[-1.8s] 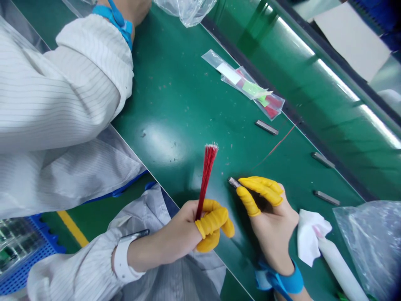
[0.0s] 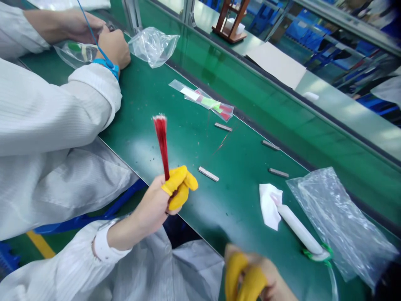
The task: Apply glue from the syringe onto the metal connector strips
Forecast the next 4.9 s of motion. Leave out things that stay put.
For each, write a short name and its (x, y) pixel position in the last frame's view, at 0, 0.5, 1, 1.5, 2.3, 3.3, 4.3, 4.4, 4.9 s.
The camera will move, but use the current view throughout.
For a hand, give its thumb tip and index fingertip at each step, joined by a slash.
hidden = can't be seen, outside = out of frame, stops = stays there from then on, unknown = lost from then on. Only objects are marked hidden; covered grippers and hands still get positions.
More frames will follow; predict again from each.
bundle of red wires: (164, 150) (209, 195) (205, 192) (195, 186) (183, 174) (182, 173) (182, 165) (181, 163) (184, 160)
left hand: (193, 170)/(188, 192) (229, 214)/(220, 233) (219, 209)/(213, 225) (212, 204)/(207, 219) (196, 182)/(200, 197) (194, 180)/(201, 196) (209, 181)/(206, 197) (210, 180)/(205, 194) (214, 178)/(208, 195)

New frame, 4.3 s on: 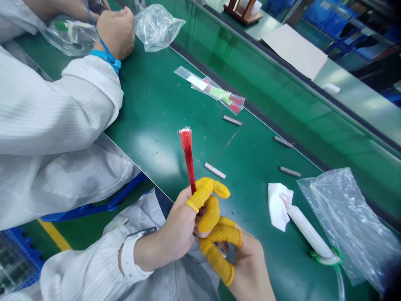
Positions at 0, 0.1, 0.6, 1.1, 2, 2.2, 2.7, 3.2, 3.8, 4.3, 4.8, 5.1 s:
bundle of red wires: (189, 162) (188, 160) (191, 157) (193, 157) (190, 155) (188, 150) (188, 150) (194, 147) (199, 150) (208, 170) (204, 168) (199, 167)
single thin red wire: hidden hidden hidden hidden hidden (199, 229) (199, 231) (200, 230) (252, 203) (300, 178) hidden hidden
left hand: (221, 183)/(214, 198) (222, 182)/(214, 196) (226, 180)/(217, 196) (216, 180)/(223, 195) (214, 173)/(218, 191) (218, 168)/(214, 188) (216, 173)/(217, 184) (229, 173)/(217, 187) (218, 167)/(219, 188) (233, 188)/(225, 213) (222, 181)/(220, 203) (217, 179)/(216, 196)
right hand: (195, 244)/(204, 248) (199, 248)/(203, 250) (203, 248)/(207, 246) (201, 251)/(210, 253) (200, 260)/(201, 260) (202, 257)/(201, 247) (202, 261)/(203, 266) (197, 273)/(202, 270) (269, 225)/(269, 239) (236, 200)/(241, 195) (227, 190)/(230, 188) (225, 169)/(226, 169)

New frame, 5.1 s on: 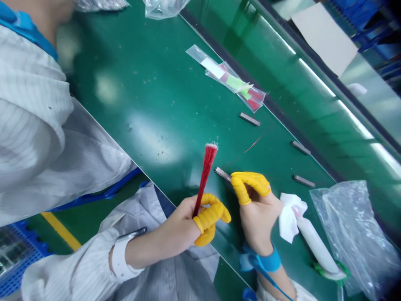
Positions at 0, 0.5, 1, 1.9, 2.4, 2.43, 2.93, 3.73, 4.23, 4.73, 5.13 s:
bundle of red wires: (204, 179) (204, 179) (203, 179) (217, 178) (220, 176) (221, 176) (218, 169) (181, 149) (180, 149) (179, 149) (175, 148)
left hand: (231, 202)/(225, 218) (230, 202)/(226, 220) (230, 203)/(226, 219) (249, 222)/(266, 259) (273, 232)/(266, 261) (271, 230)/(267, 261) (258, 216)/(263, 252) (207, 179)/(207, 196) (201, 177)/(204, 197) (200, 179)/(203, 197) (201, 173)/(205, 195)
right hand: (235, 178)/(235, 178) (229, 178)/(230, 178) (227, 180)/(231, 175) outside outside/(201, 297) outside/(203, 294) outside (236, 187)/(239, 188) (226, 183)/(228, 184) (223, 184)/(223, 184) (260, 199)/(279, 188)

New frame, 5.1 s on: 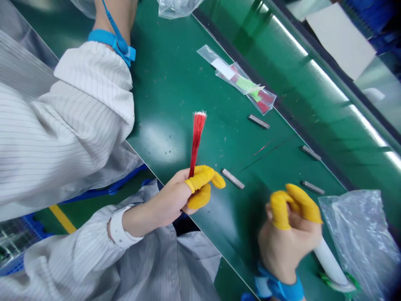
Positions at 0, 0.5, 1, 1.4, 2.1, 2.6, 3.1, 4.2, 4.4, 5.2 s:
bundle of red wires: (195, 145) (227, 162) (234, 165) (235, 166) (210, 134) (194, 137) (190, 139) (189, 139) (190, 139) (210, 149)
left hand: (218, 169)/(221, 188) (263, 200)/(255, 224) (254, 200)/(267, 232) (257, 203)/(269, 229) (236, 173)/(240, 191) (213, 165)/(219, 179) (208, 163)/(214, 177) (208, 162)/(213, 177) (208, 162)/(215, 176) (235, 177)/(240, 199)
right hand: (269, 198)/(289, 189) (202, 265)/(204, 260) (218, 285)/(209, 259) (214, 287)/(208, 262) outside (277, 208)/(280, 209) (240, 182)/(241, 184) (235, 182)/(237, 182) (237, 182)/(240, 177) (225, 232)/(228, 234)

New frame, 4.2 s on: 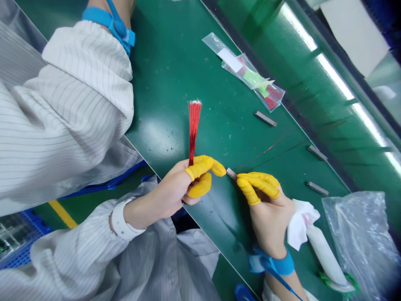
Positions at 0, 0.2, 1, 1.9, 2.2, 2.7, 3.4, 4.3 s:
bundle of red wires: (193, 135) (193, 136) (216, 147) (222, 154) (221, 155) (220, 148) (220, 144) (231, 144)
left hand: (212, 160)/(218, 177) (212, 161)/(220, 176) (242, 177)/(248, 202) (245, 184)/(253, 213) (250, 189)/(254, 218) (235, 174)/(253, 210) (229, 168)/(247, 202) (238, 171)/(266, 207)
right hand: (239, 182)/(241, 182) (241, 182)/(244, 177) (230, 235)/(232, 237) (222, 250)/(226, 253) (222, 246)/(223, 250) (223, 266)/(223, 246) (213, 275)/(218, 262) (223, 276)/(225, 261)

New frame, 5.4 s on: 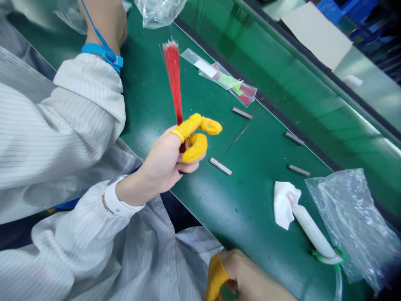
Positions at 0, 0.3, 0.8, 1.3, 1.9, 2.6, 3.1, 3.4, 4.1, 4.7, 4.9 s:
bundle of red wires: (176, 89) (176, 107) (172, 125) (173, 126) (178, 128) (196, 134) (196, 131) (171, 115) (237, 214) (237, 217) (230, 215)
single thin red wire: hidden hidden hidden hidden hidden hidden (200, 219) (233, 233) (393, 300) hidden hidden
left hand: (193, 120)/(212, 136) (194, 132)/(208, 147) (190, 144)/(198, 155) (191, 145)/(199, 157) (196, 147)/(204, 162) (208, 160)/(223, 173) (209, 156)/(222, 174) (196, 141)/(204, 157) (284, 267)/(257, 284) (285, 267)/(247, 276) (289, 278)/(248, 284)
right hand: outside (261, 194)/(263, 195) (226, 168)/(227, 168) (224, 169)/(224, 169) (248, 184)/(259, 175) (205, 232)/(201, 225) (191, 250)/(200, 251) outside (272, 272)/(273, 267) (261, 266)/(273, 270) (295, 292)/(284, 281)

